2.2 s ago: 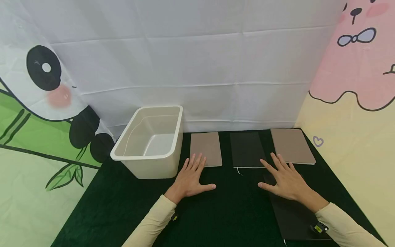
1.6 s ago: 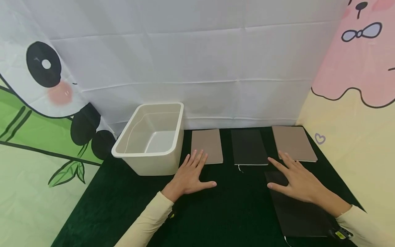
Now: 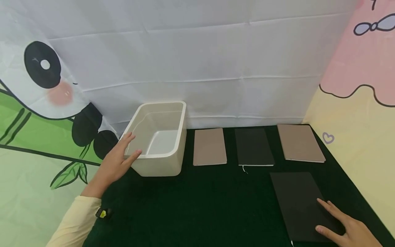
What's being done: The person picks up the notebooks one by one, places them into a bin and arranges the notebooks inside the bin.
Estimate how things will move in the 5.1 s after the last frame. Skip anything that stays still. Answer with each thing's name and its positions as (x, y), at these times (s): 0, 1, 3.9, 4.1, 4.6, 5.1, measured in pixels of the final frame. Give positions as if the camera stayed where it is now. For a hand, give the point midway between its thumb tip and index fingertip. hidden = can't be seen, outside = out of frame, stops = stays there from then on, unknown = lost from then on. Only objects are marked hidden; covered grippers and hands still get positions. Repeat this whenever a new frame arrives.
black notebook: (304, 204) (304, 204) hidden (254, 131) (218, 110) (192, 108)
left hand: (134, 143) (117, 147) stops
right hand: (310, 209) (317, 221) unknown

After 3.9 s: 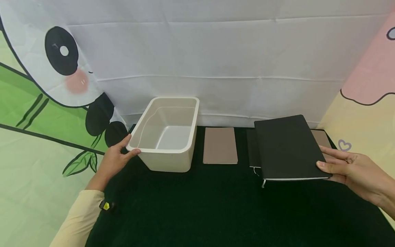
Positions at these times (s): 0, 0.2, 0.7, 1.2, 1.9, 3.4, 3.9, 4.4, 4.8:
black notebook: hidden (274, 134) (237, 109) (209, 105) (179, 108) (166, 126) (169, 130) (176, 138) (176, 138)

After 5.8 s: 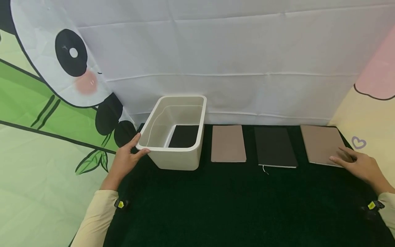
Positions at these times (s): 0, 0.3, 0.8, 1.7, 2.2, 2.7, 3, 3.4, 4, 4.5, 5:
tan notebook: (325, 145) (325, 145) (325, 144) (327, 143) (330, 136) (328, 125) (321, 122) (300, 113) (253, 103) (226, 100) (203, 103)
right hand: (330, 152) (333, 157) (331, 157) (340, 147) (338, 137) (342, 131) (333, 125) (313, 118) (268, 109) (239, 101) (214, 100)

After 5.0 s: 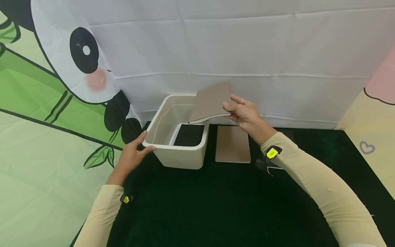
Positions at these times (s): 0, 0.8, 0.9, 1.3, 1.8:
tan notebook: (211, 102) (186, 113) (184, 114) (181, 119) (177, 123)
right hand: (221, 100) (188, 108) (186, 109) (181, 112) (176, 116)

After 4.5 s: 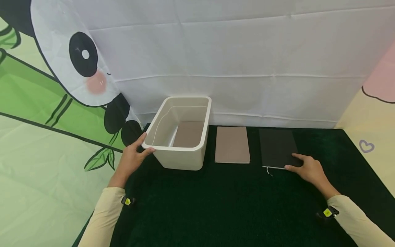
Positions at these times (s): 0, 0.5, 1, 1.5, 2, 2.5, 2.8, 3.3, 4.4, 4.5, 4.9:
black notebook: (279, 148) (278, 149) (277, 146) (275, 144) (278, 134) (267, 120) (253, 111) (228, 106) (188, 114) (187, 115) (184, 117)
right hand: (282, 159) (282, 159) (285, 153) (284, 145) (291, 139) (283, 124) (270, 115) (240, 108) (193, 113) (192, 114) (185, 114)

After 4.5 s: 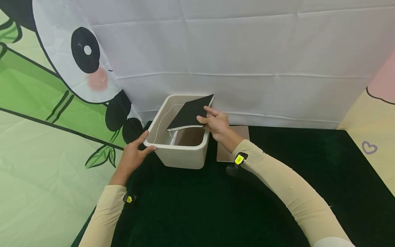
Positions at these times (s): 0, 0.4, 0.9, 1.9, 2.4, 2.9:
black notebook: (191, 113) (187, 115) (182, 121) (186, 129) (190, 133) (190, 133)
right hand: (195, 112) (188, 113) (182, 116) (182, 120) (217, 120) (237, 136)

